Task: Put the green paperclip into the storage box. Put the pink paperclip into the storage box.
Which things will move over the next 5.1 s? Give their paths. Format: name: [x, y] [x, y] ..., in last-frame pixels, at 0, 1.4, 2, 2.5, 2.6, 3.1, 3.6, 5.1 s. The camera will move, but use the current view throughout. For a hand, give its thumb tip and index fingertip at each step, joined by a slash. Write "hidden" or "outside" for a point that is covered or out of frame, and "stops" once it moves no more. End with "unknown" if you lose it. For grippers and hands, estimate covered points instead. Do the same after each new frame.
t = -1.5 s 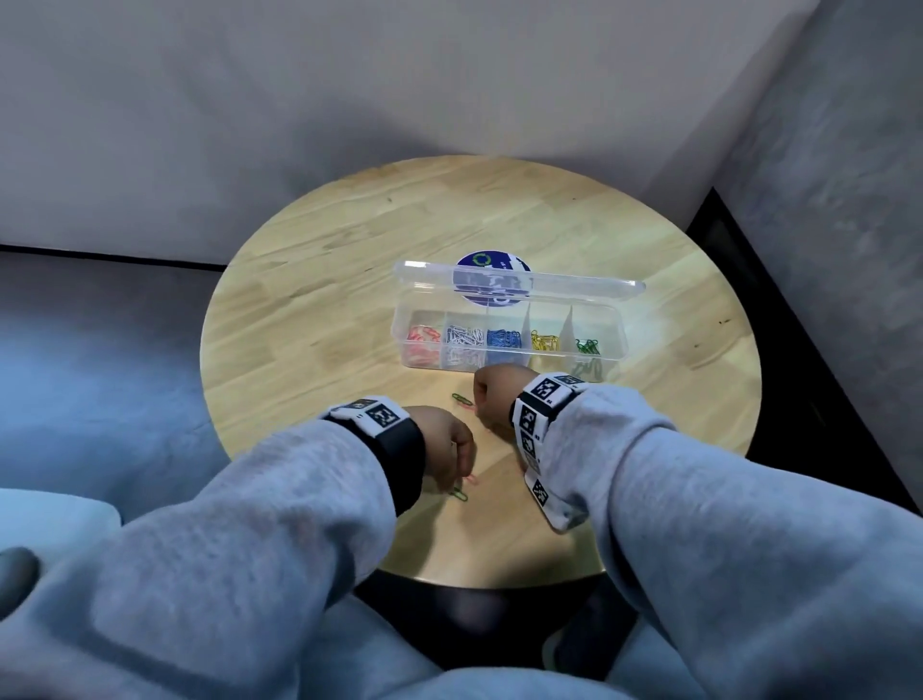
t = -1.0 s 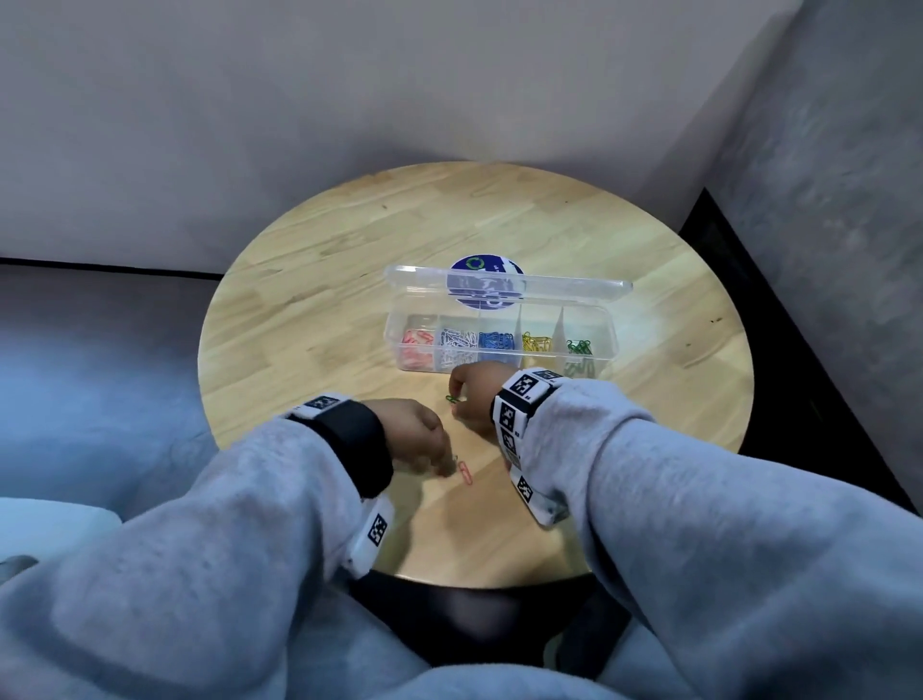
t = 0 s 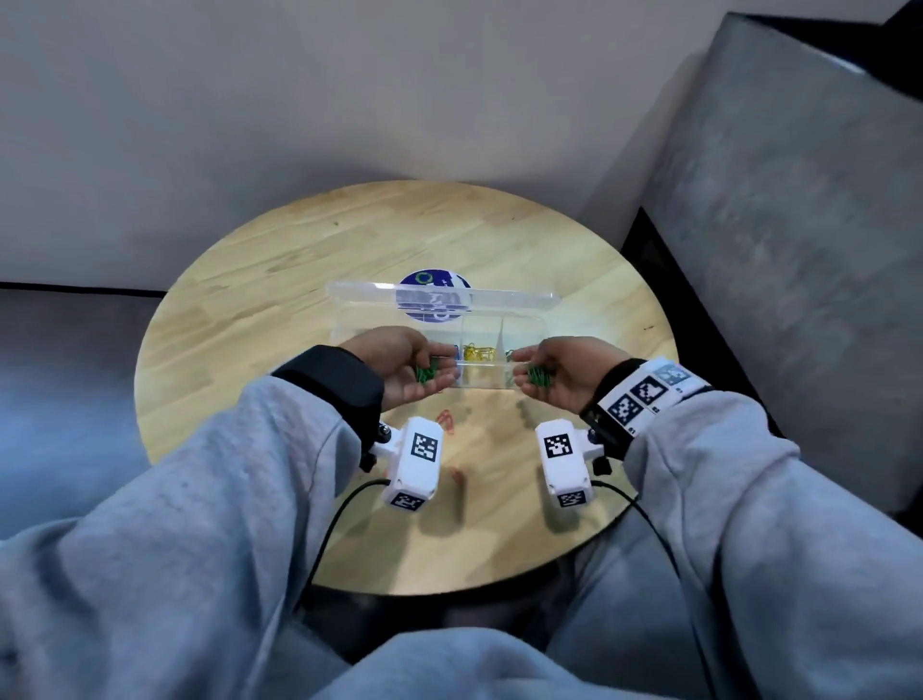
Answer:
bunch of pink paperclips: [349, 458] [349, 458] [350, 461] [361, 449] [362, 446] [373, 449] stops
bunch of pink paperclips: [446, 421] [446, 421] [446, 421] [428, 432] [426, 434] [430, 445] [438, 445] [445, 466]
left hand: [424, 364]/[459, 356] [360, 416]/[340, 412] [328, 483]/[323, 474] [349, 448]/[344, 448] [360, 445]/[351, 426] [358, 464]/[362, 448] [366, 439]/[363, 447] [373, 450]/[351, 451]
right hand: [537, 366]/[518, 361] [482, 432]/[487, 428] [456, 461]/[467, 466] [434, 434]/[432, 420] [429, 444]/[424, 423] [431, 442]/[441, 439] [456, 446]/[454, 443] [457, 461]/[455, 458]

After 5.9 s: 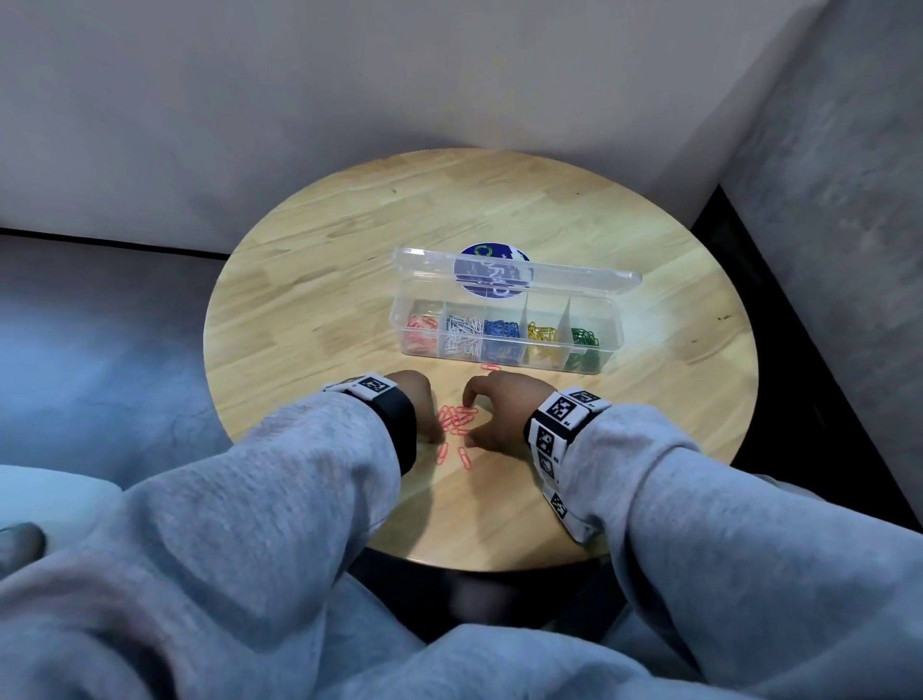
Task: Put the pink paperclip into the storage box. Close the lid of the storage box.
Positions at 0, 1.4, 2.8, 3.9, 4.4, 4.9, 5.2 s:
bunch of pink paperclips: [446, 419] [404, 364] hidden [371, 372] [378, 343] [384, 317] [394, 297]
bunch of pink paperclips: [466, 419] [516, 381] hidden [450, 458] [468, 454] [496, 339] [459, 311]
left hand: [444, 441]/[426, 430] [403, 359]/[411, 353] [452, 432]/[440, 436] [398, 351]/[371, 360] [386, 361]/[375, 363] [398, 280]/[405, 293] [400, 259]/[405, 273]
right hand: [464, 436]/[465, 400] [513, 395]/[517, 382] [507, 403]/[507, 407] [458, 456]/[446, 453] [477, 451]/[480, 455] [471, 328]/[480, 322] [439, 302]/[445, 297]

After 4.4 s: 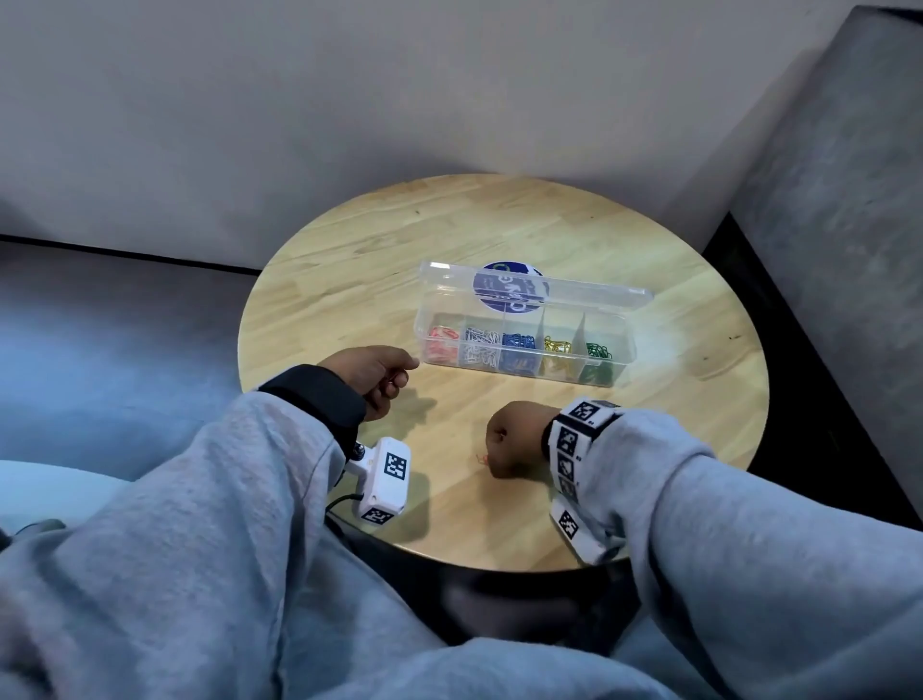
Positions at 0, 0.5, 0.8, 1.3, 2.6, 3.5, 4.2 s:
bunch of pink paperclips: [405, 349] [411, 324] [420, 307] hidden hidden hidden hidden
bunch of pink paperclips: [486, 458] [515, 348] [480, 322] hidden hidden hidden hidden
clear plastic storage box with hinged lid: [525, 333] [525, 333] [525, 333] [525, 333] [519, 345] [505, 379] [498, 378]
left hand: [412, 366]/[403, 367] [425, 291]/[431, 303] [426, 272]/[431, 285] [432, 256]/[434, 264] [448, 348]/[455, 329] [436, 362]/[431, 327] [434, 371]/[461, 333]
right hand: [494, 455]/[498, 459] [492, 338]/[501, 332] [462, 313]/[469, 308] [456, 310]/[452, 299] [598, 374]/[582, 340] [582, 376]/[582, 340] [570, 403]/[562, 352]

